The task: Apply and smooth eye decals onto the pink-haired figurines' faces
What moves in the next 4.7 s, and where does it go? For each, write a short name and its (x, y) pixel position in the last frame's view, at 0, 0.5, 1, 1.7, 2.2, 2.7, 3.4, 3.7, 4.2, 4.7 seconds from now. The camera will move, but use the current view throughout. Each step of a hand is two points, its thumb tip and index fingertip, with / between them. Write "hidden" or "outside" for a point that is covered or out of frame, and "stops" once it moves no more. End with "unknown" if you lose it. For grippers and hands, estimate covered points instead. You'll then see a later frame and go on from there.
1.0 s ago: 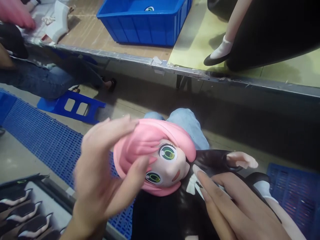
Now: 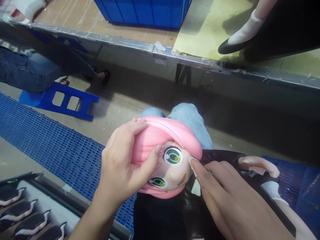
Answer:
small scraper wrapped in white cloth: (193, 161) (192, 159) (193, 159) (194, 162) (193, 163) (190, 161) (192, 163) (192, 165) (226, 175) hidden
right hand: (221, 186)/(194, 159) (211, 177)/(193, 158) (209, 176)/(192, 157) (202, 179)/(189, 158) (206, 185)/(191, 161) (204, 188)/(187, 162) (203, 189)/(189, 163) (202, 190)/(189, 163) unknown

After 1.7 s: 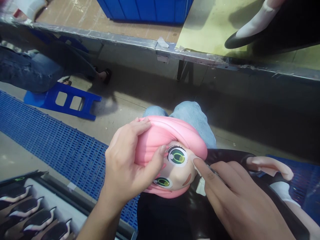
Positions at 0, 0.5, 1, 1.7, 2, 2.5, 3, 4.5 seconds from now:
small scraper wrapped in white cloth: (199, 162) (199, 163) (196, 161) (198, 163) (197, 165) (237, 176) hidden hidden
right hand: (208, 180)/(194, 158) (212, 186)/(196, 161) (210, 188)/(192, 162) (209, 189)/(194, 163) (208, 191)/(194, 163) unknown

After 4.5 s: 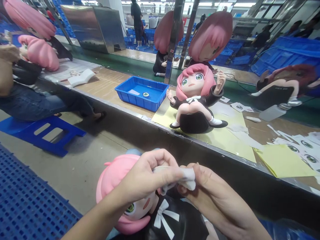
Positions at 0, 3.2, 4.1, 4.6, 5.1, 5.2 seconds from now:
pink-haired figurine in black dress: (155, 205) (160, 188) (162, 200) stops
small scraper wrapped in white cloth: (179, 177) hidden (156, 168) (153, 166) stops
left hand: (189, 168)/(174, 175) (142, 139)/(135, 143) (133, 148)/(129, 148) stops

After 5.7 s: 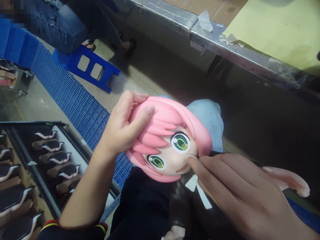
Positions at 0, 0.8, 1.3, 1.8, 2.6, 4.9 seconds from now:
right hand: (209, 174)/(195, 164) (208, 174)/(195, 165) (201, 174)/(188, 167) (207, 171)/(196, 165) (209, 177)/(196, 163) unknown

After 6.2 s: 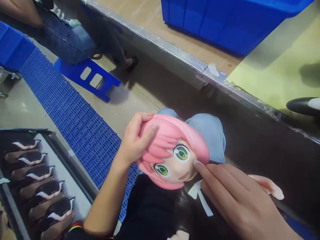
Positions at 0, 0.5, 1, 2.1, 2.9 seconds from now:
small scraper wrapped in white cloth: (197, 163) (193, 155) (194, 155) (196, 160) (196, 163)
right hand: (210, 179)/(199, 164) (213, 170)/(196, 157) (211, 173)/(197, 159) (213, 178)/(196, 164) (211, 192)/(198, 168)

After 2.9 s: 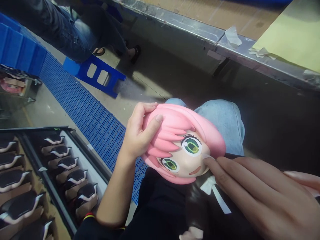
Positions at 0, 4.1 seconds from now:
small scraper wrapped in white cloth: (208, 158) (237, 211)
left hand: (162, 116)/(158, 111) (137, 154)/(136, 156)
right hand: (227, 193)/(210, 164) (246, 208)/(238, 219)

